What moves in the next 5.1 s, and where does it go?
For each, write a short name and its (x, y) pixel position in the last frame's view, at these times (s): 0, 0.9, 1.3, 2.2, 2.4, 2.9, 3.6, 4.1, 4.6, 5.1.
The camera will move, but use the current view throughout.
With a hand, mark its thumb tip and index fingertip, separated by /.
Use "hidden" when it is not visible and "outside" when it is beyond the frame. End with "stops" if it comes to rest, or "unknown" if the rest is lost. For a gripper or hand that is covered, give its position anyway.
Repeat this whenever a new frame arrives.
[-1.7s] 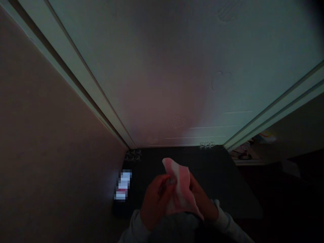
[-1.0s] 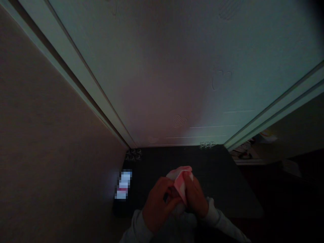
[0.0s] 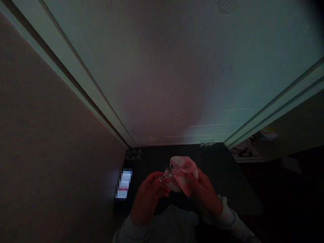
pink and white striped cloth: (183, 173) (183, 185) (183, 186) (182, 187) (182, 186) (181, 185) (182, 180) (184, 176) (183, 179) (184, 181)
small clear stemmed glass: (168, 175) (176, 183) (177, 181) (176, 181) (175, 182) (175, 181) (175, 181) (177, 187) (180, 186) hidden
left hand: (161, 178)/(163, 175) (170, 185)/(171, 184) (174, 189)/(171, 187) (173, 192)/(169, 187) (171, 191)/(169, 186) (171, 187)/(170, 185) (169, 186)/(169, 183) (176, 198)/(175, 188) (173, 194)/(180, 191) (175, 198)/(182, 203)
right hand: (186, 171)/(179, 168) (184, 188)/(180, 186) (180, 186)/(177, 184) (179, 187)/(175, 187) (178, 187)/(177, 189) (178, 184)/(175, 184) (185, 188)/(177, 186) (181, 188)/(182, 178) (177, 192)/(181, 179) (178, 188)/(180, 177)

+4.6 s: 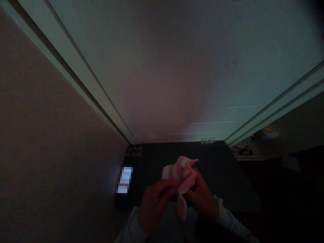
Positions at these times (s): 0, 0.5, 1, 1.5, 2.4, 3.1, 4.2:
small clear stemmed glass: (180, 182) hidden hidden hidden (179, 172) (173, 178) (175, 179)
left hand: (173, 190)/(180, 187) (175, 194)/(182, 199) (174, 194)/(180, 199) (175, 196)/(183, 201) (168, 187)/(175, 178) (166, 185)/(166, 176) (169, 186)/(168, 174)
right hand: (177, 188)/(181, 175) (178, 185)/(181, 174) (186, 174)/(182, 179) (183, 171)/(180, 177) (178, 178)/(178, 171) (182, 180)/(180, 179) (185, 178)/(180, 176)

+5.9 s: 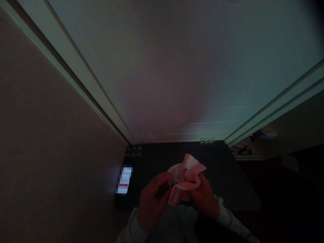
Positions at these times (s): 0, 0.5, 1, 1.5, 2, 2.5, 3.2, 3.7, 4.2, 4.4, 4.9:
left hand: (171, 189)/(171, 176) (168, 185)/(167, 173) (169, 189)/(170, 181) (169, 189)/(167, 179) (164, 180)/(165, 173) (169, 184)/(167, 175) (171, 186)/(170, 177) (168, 185)/(166, 173) (164, 177)/(168, 175) (165, 178)/(169, 175) (165, 179)/(166, 174)
right hand: (182, 185)/(183, 178) (182, 185)/(182, 184) (181, 186)/(184, 185) (180, 186)/(182, 186) (178, 188)/(179, 189) (179, 184)/(180, 182) (180, 186)/(183, 185) (181, 184)/(180, 186) (182, 189)/(183, 192) (183, 188)/(185, 196) (185, 186)/(175, 186)

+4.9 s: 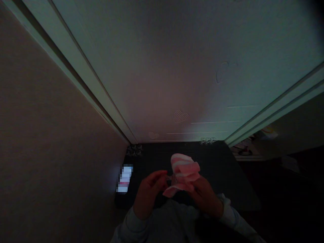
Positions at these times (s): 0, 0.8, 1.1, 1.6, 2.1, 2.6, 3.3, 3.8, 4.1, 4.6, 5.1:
left hand: (165, 177)/(166, 173) (168, 186)/(170, 179) (165, 181)/(162, 166) (167, 179)/(170, 180) (169, 185)/(168, 176) (167, 189)/(171, 178) (165, 179)/(169, 180) (168, 185)/(170, 176) (166, 188)/(171, 179) (167, 180)/(170, 177) (170, 184)/(171, 179)
right hand: (184, 185)/(175, 185) (181, 182)/(180, 182) (182, 182)/(182, 182) (179, 187)/(180, 189) (179, 186)/(179, 188) (180, 185)/(179, 186) (179, 190)/(180, 193) (182, 186)/(181, 190) (180, 185)/(178, 186) (181, 186)/(178, 188) (184, 187)/(180, 182)

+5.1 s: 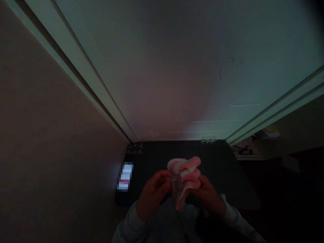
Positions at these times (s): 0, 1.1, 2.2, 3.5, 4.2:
small clear stemmed glass: (176, 182) (175, 181) (172, 179) (170, 180) (166, 179)
left hand: (171, 183)/(172, 178) (174, 188)/(174, 182) (185, 196)/(175, 180) (171, 184)/(173, 180) (179, 190)/(170, 174)
right hand: (185, 187)/(181, 182) (182, 184)/(181, 181) (181, 180)/(182, 181) (181, 185)/(181, 185) (186, 184)/(178, 183)

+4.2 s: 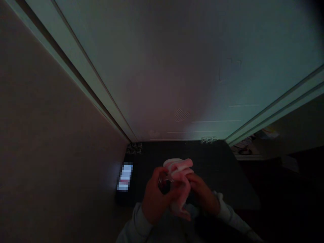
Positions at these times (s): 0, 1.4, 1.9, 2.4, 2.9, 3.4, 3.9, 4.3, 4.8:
pink and white striped cloth: (180, 180) (182, 171) stops
small clear stemmed glass: (166, 179) (176, 189) (178, 190) (180, 192) (182, 180) hidden hidden hidden (175, 186)
left hand: (179, 189)/(169, 174) (182, 196)/(181, 184) (190, 201)/(183, 191) (188, 201)/(184, 189) (188, 199)/(184, 191) (178, 192)/(182, 199) (180, 195)/(184, 202) (181, 197)/(184, 207) (176, 190)/(173, 199)
right hand: (185, 183)/(178, 183) (182, 181)/(178, 176) (183, 172)/(179, 176) unknown

